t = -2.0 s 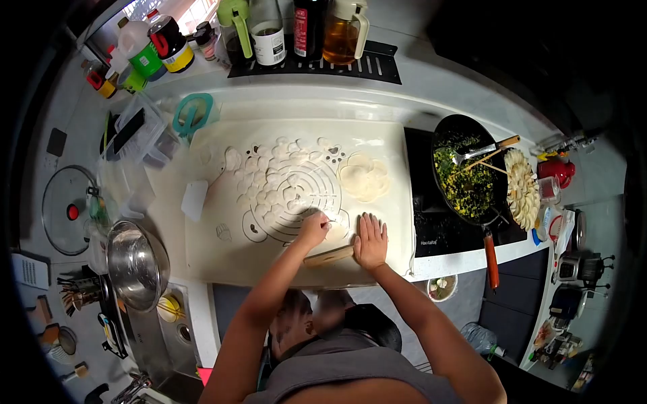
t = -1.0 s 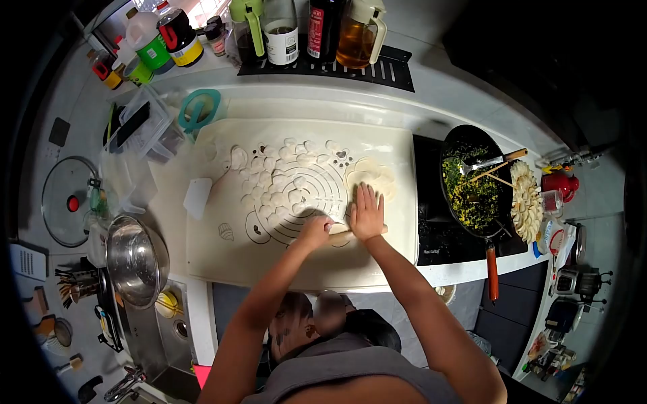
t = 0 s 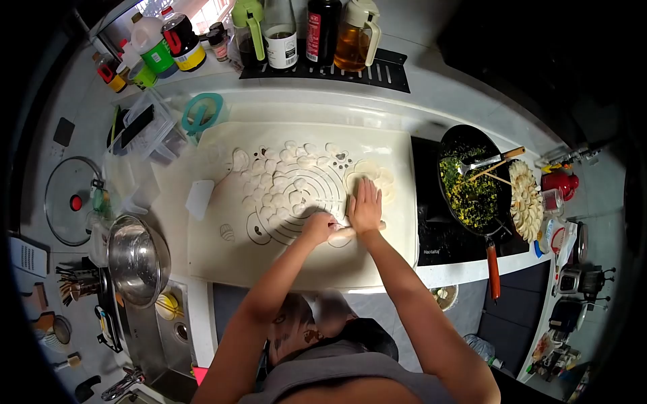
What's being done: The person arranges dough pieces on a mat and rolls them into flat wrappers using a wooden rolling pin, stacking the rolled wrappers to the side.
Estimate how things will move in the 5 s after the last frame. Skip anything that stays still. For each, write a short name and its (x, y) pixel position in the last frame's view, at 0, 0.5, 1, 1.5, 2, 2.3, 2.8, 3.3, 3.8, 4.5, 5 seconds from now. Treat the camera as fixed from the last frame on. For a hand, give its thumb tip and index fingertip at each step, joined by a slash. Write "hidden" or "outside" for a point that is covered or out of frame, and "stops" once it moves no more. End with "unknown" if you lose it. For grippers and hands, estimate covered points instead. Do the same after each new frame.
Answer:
wooden rolling pin: (354, 231) (338, 266) (336, 262) (337, 263) (352, 231) (337, 263) (352, 236) (349, 232) (351, 247) stops
round dough wrapper: (340, 235) (351, 207) (357, 170) stops
round dough wrapper: hidden hidden (270, 204) (334, 237) (338, 235) (337, 240) stops
left hand: (336, 227)/(334, 225) (347, 202)/(344, 199) (284, 209)/(281, 205) (331, 239)/(332, 233) (334, 230)/(336, 229) (333, 240)/(331, 235) (333, 234)/(333, 234) (326, 232)/(327, 229) (330, 239)/(328, 235) (329, 238)/(328, 235) (333, 233)/(330, 230)
right hand: (350, 201)/(361, 182) (355, 252)/(363, 232) (352, 245)/(360, 224) (357, 248)/(362, 227) (347, 195)/(354, 178) (356, 246)/(362, 226) (346, 212)/(355, 194) (344, 200)/(353, 180) (350, 234)/(358, 209) stops

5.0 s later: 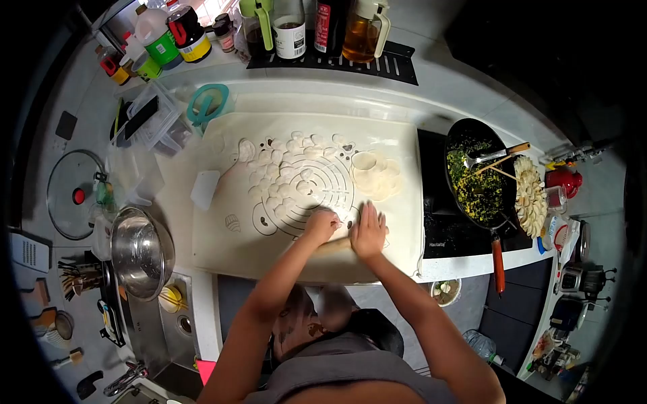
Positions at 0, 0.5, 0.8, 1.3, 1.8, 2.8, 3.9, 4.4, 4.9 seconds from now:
wooden rolling pin: (353, 240) (350, 220) (340, 259) (349, 223) (340, 261) (338, 260) (351, 228) (335, 254) (350, 223)
round dough wrapper: (341, 230) (340, 226) (339, 230) (335, 228) (361, 190) hidden hidden hidden hidden
round dough wrapper: hidden hidden hidden hidden hidden (334, 207) (334, 233) (338, 231) (341, 224)
left hand: (339, 224)/(337, 221) (333, 219)/(332, 216) (334, 222)/(333, 221) (329, 222)/(327, 220) (352, 189)/(349, 185) (333, 207)/(329, 203) (331, 230)/(330, 227) (336, 225)/(334, 222) (338, 219)/(338, 217)
right hand: (357, 225)/(368, 204) (345, 184)/(356, 166) (362, 243)/(370, 222) (339, 188)/(351, 170) (355, 246)/(365, 225) (355, 239)/(361, 219) (343, 213)/(347, 193) (353, 238)/(361, 217) (346, 190)/(355, 174)

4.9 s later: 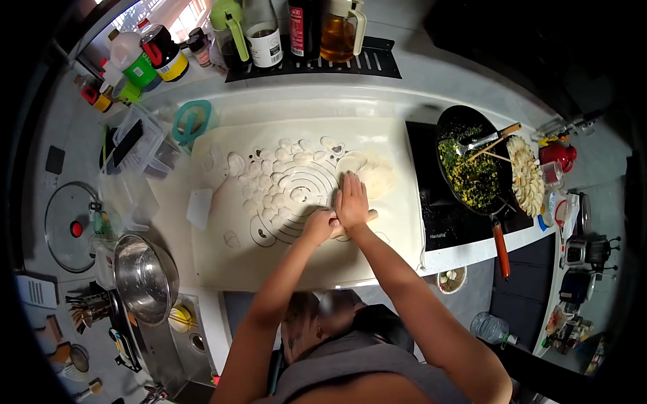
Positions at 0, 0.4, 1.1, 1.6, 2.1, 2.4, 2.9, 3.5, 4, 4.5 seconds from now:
wooden rolling pin: (348, 225) (351, 232) (348, 232) (336, 259) (344, 225) (334, 259) (342, 240) (341, 227) (339, 266) (343, 261)
round dough wrapper: (339, 227) (338, 233) (334, 230) (338, 231) (338, 230) (337, 232) (337, 230) (328, 230) (351, 175) (351, 175)
left hand: (335, 223)/(335, 220) (333, 227)/(332, 224) (330, 226)/(328, 221) (334, 224)/(331, 221) (332, 221)/(331, 219) (330, 227)/(329, 226) (331, 224)/(329, 221) (323, 226)/(320, 225) (324, 176)/(323, 171) (317, 209)/(310, 206)
right hand: (340, 193)/(348, 175) (343, 212)/(350, 190) (342, 209)/(348, 187) (356, 235)/(363, 213) (336, 192)/(345, 173) (355, 234)/(363, 212) (344, 212)/(355, 193) (327, 192)/(340, 173) (354, 244)/(359, 228) (361, 238)/(367, 242)

